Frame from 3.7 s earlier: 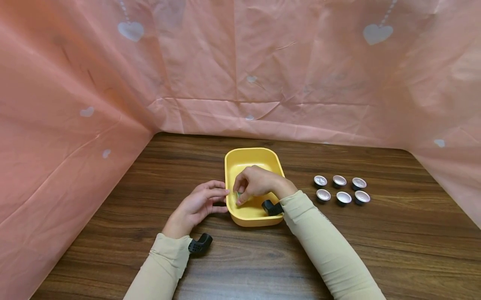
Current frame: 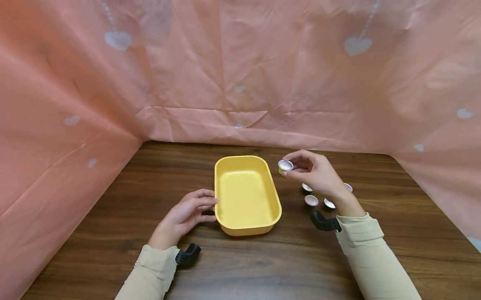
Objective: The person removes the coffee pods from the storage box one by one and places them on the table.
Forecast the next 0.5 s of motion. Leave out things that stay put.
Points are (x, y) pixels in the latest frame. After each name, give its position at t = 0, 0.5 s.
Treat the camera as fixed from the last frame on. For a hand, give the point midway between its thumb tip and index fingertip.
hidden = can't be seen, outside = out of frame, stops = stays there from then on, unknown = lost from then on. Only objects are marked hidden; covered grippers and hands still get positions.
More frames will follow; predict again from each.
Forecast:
green coffee pod with a silver foil lid: (285, 167) (325, 164)
right hand: (287, 167) (327, 165)

